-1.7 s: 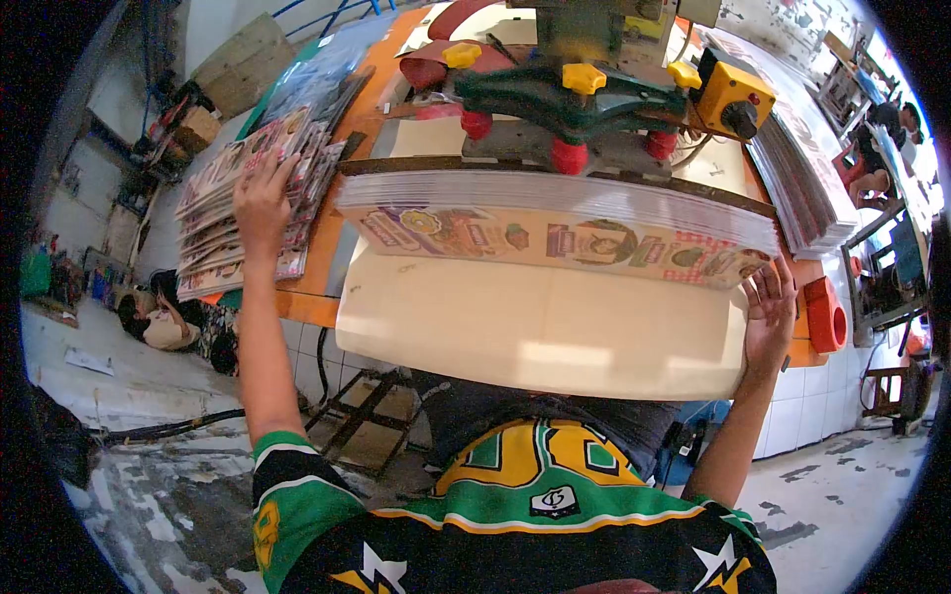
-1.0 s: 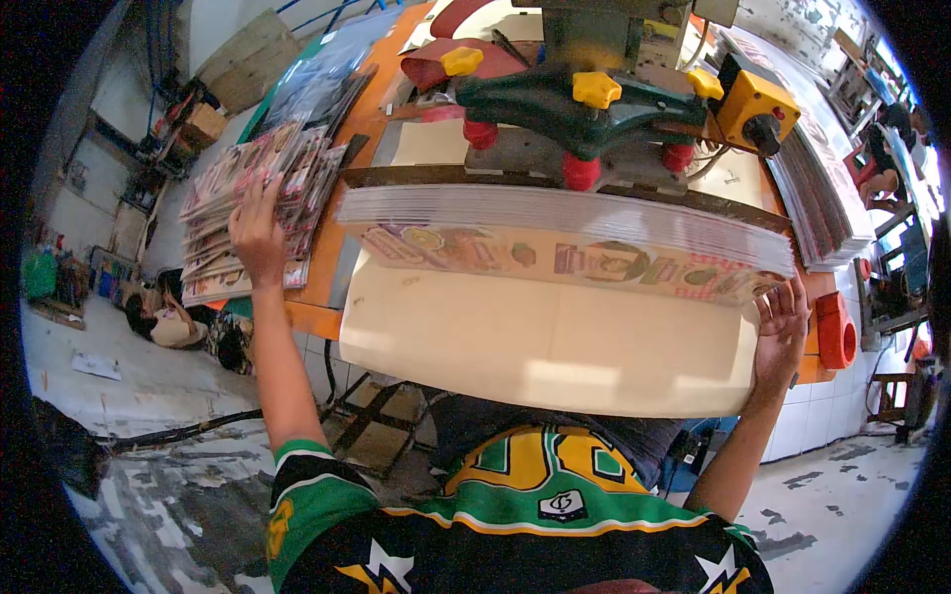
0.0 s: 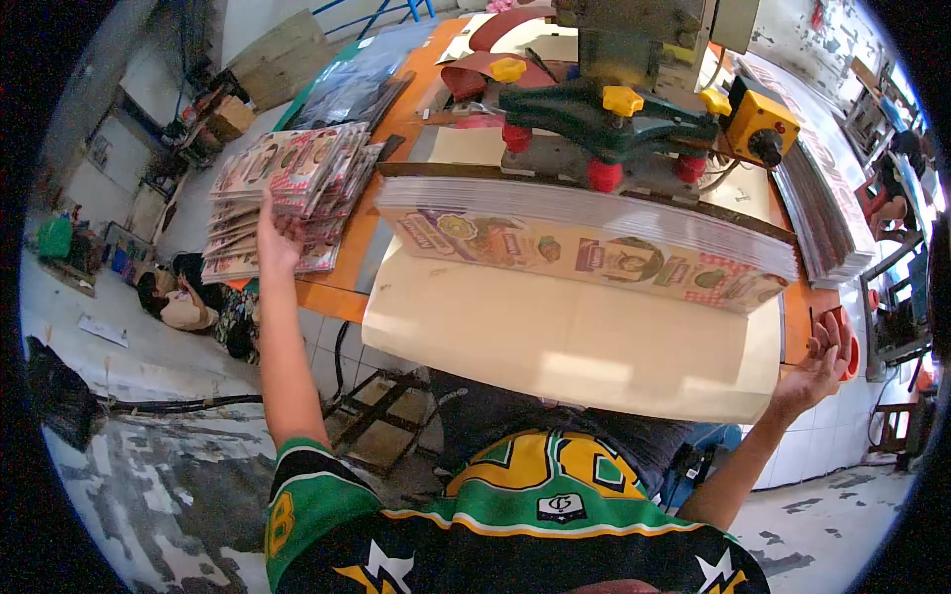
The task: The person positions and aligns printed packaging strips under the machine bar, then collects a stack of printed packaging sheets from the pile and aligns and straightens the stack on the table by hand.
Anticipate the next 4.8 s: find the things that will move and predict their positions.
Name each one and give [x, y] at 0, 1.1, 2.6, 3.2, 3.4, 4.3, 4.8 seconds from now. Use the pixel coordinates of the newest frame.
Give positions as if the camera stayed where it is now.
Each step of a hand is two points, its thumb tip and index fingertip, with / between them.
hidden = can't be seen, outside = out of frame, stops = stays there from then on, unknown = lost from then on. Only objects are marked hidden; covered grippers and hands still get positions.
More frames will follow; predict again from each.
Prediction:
bundle of printed packaging sheets: [285, 166] [277, 195] [544, 328] [604, 310] [608, 314] [623, 327] [650, 341]
left hand: [262, 193]/[279, 205] [254, 239]/[264, 230] [307, 324]/[314, 311] [334, 289]/[337, 273] [346, 300]/[350, 276] [386, 347]/[359, 249] [375, 343]/[357, 261]
right hand: [836, 344]/[844, 324] [450, 403]/[424, 321] [739, 358]/[729, 324] [795, 334]/[794, 302] [791, 342]/[795, 314] [803, 373]/[799, 340] [800, 372]/[798, 345]

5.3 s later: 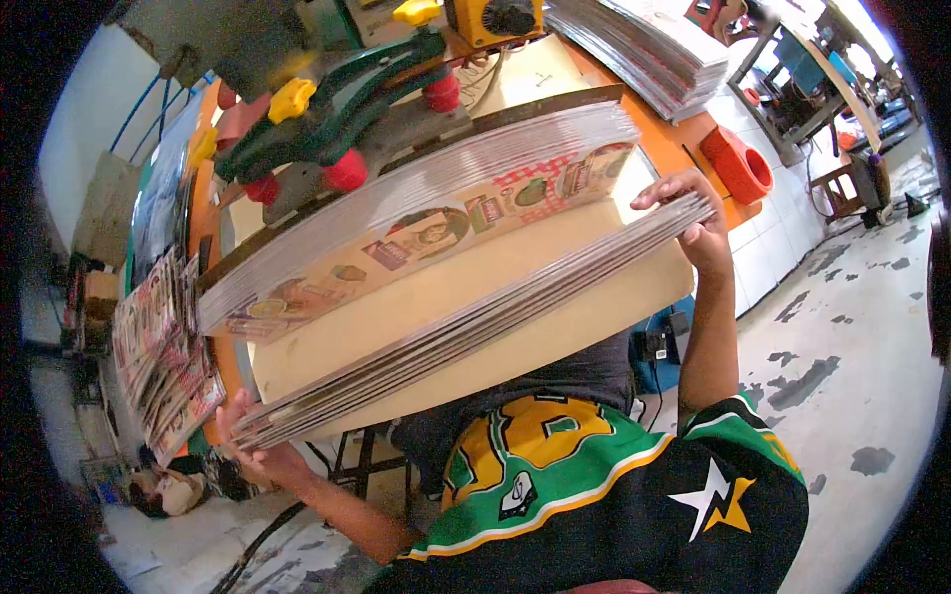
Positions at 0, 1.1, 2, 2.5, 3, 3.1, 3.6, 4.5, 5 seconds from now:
bundle of printed packaging sheets: [478, 322] [473, 324] [454, 331] [460, 322] [470, 319] [467, 306] [481, 338] [455, 282] [461, 286]
left hand: [257, 461]/[215, 409] [275, 452]/[224, 381] [234, 410]/[225, 373] [216, 432]/[216, 364] [297, 413]/[272, 386] [280, 407]/[270, 394] [253, 403]/[245, 372] [223, 385]/[249, 372] [227, 400]/[249, 379]
right hand: [693, 234]/[667, 190] [708, 231]/[655, 178] [691, 202]/[664, 185] [703, 204]/[659, 160] [674, 237]/[644, 209] [670, 228]/[651, 211] [683, 215]/[659, 188] [677, 190]/[630, 207] [683, 196]/[632, 210]

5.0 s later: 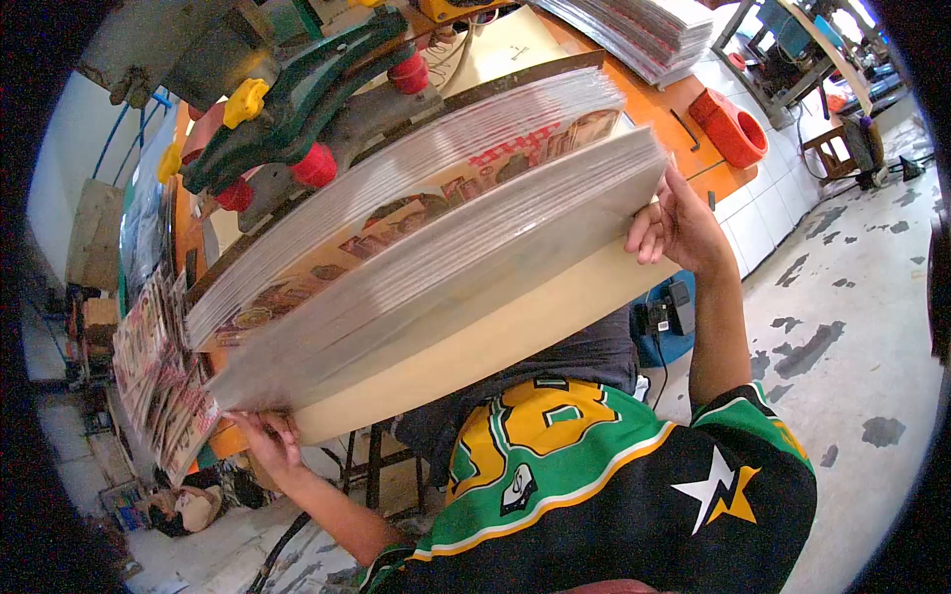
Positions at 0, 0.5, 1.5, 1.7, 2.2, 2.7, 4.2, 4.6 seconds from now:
thick stack of printed packaging strips: [398, 190] [398, 190] [398, 190] [398, 190] [398, 190] [398, 190] [392, 184] [396, 210]
bundle of printed packaging sheets: [446, 275] [453, 283] [428, 265] [432, 263] [438, 264] [411, 240] [420, 236] hidden
left hand: [226, 414]/[246, 390] [226, 432]/[260, 420] [243, 389]/[212, 368] [242, 389]/[220, 367] [241, 402]/[223, 360] [247, 366]/[236, 361] [234, 368]/[232, 347] [240, 376]/[234, 352]
right hand: [675, 162]/[622, 181] [681, 172]/[635, 210] [647, 179]/[644, 124] [647, 187]/[643, 135] [646, 195]/[629, 144] [617, 182]/[618, 149] [601, 165]/[597, 135] [605, 177]/[607, 137]

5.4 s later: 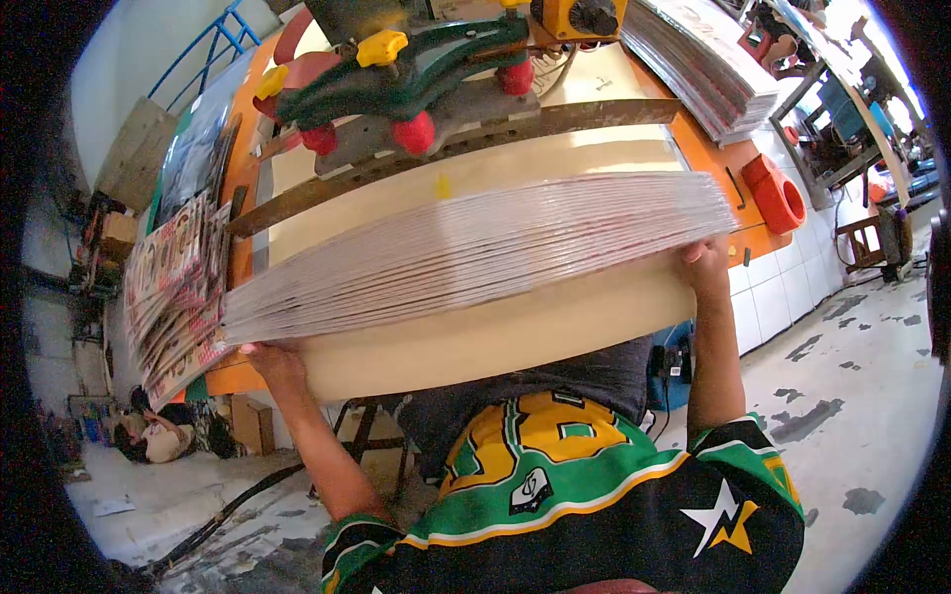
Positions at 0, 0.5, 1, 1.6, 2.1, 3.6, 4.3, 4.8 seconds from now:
thick stack of printed packaging strips: [478, 249] [476, 240] [460, 202] [459, 203] [461, 208] [431, 224] stops
left hand: [235, 359]/[255, 302] [269, 331]/[265, 300] [267, 300]/[269, 284] [270, 290]/[280, 286] [262, 293]/[274, 294] [174, 314]/[188, 299] [175, 274]/[200, 260] [175, 267]/[192, 269]
right hand: [670, 244]/[679, 215] [671, 244]/[676, 204] [659, 202]/[666, 191] [676, 199]/[665, 187] [674, 196]/[672, 172] [735, 178]/[698, 146] [711, 175]/[699, 145] [688, 180]/[698, 139]

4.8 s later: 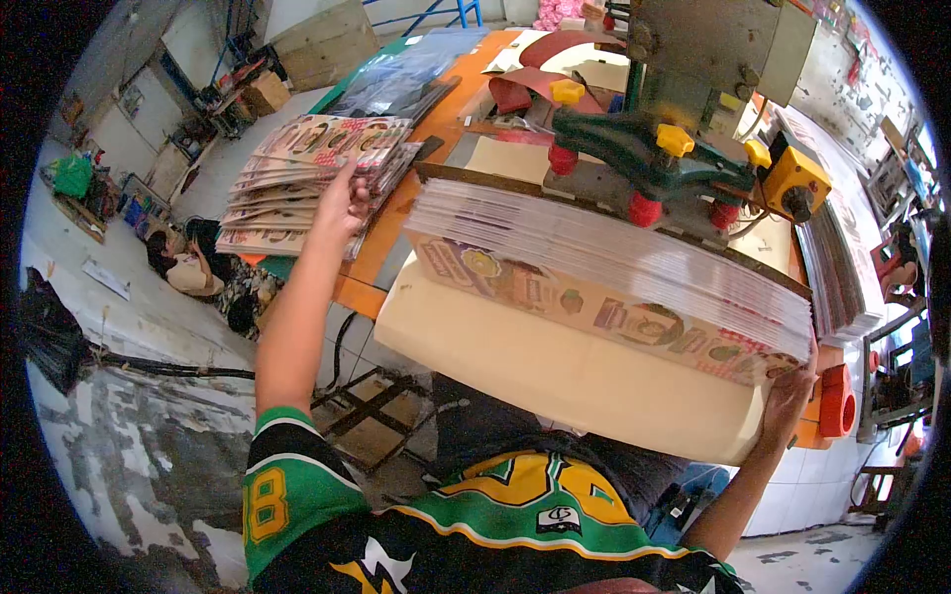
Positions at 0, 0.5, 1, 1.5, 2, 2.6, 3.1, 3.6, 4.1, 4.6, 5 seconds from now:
bundle of printed packaging sheets: [327, 146] [327, 144] [330, 141] [327, 144] [317, 171] [311, 177] [307, 188] [313, 241] [326, 262] [389, 312] [477, 340]
left hand: [350, 158]/[363, 170] [353, 160]/[351, 176] [351, 157]/[347, 170] [343, 163]/[339, 174] [298, 219]/[297, 236] [285, 202]/[305, 206] [284, 222]/[296, 209] [293, 294]/[319, 271] [286, 293]/[310, 277] [277, 274]/[315, 261] [333, 318]/[370, 288]
right hand: [789, 356]/[810, 328] [810, 363]/[807, 325] [805, 358]/[811, 323] [824, 375]/[811, 323] [824, 370]/[813, 321] [852, 416]/[860, 386] [583, 448]/[579, 371] [350, 345]/[369, 280] [359, 359]/[373, 324] [480, 439]/[481, 370] [616, 481]/[629, 400]

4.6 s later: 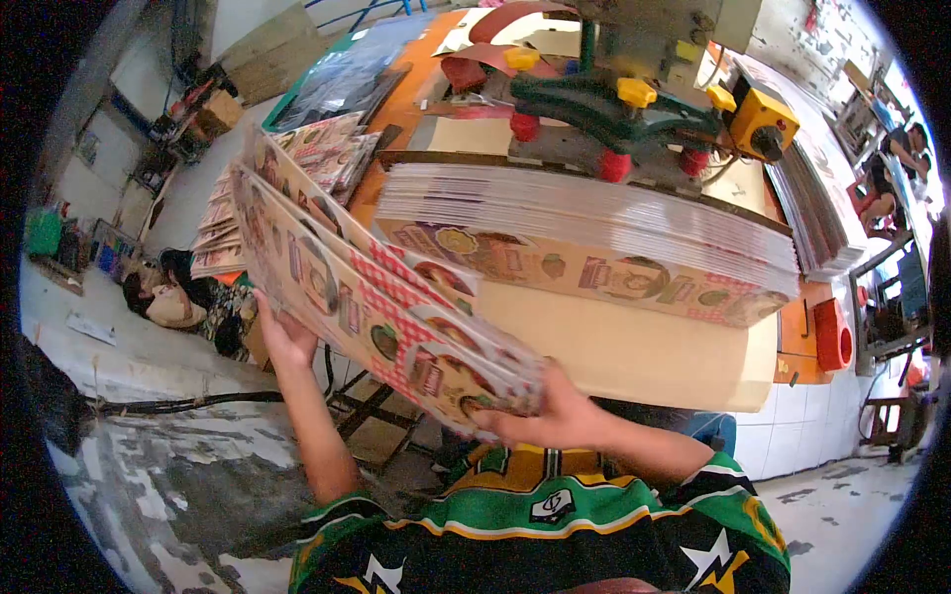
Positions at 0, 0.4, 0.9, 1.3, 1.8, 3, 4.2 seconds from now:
bundle of printed packaging sheets: [371, 304] [459, 318] [552, 286] [548, 282] [526, 353] [508, 344] [566, 310]
left hand: [254, 287]/[290, 268] [317, 321]/[348, 285] [424, 299]/[474, 270] [448, 304]/[484, 281] [459, 311]/[482, 287] [455, 314]/[494, 287] [506, 400]/[483, 353]
right hand: [483, 418]/[473, 347] [627, 440]/[626, 356] [744, 377]/[764, 327] [767, 361]/[785, 307] [785, 375]/[768, 356] [777, 373]/[772, 342] [755, 361]/[778, 304]

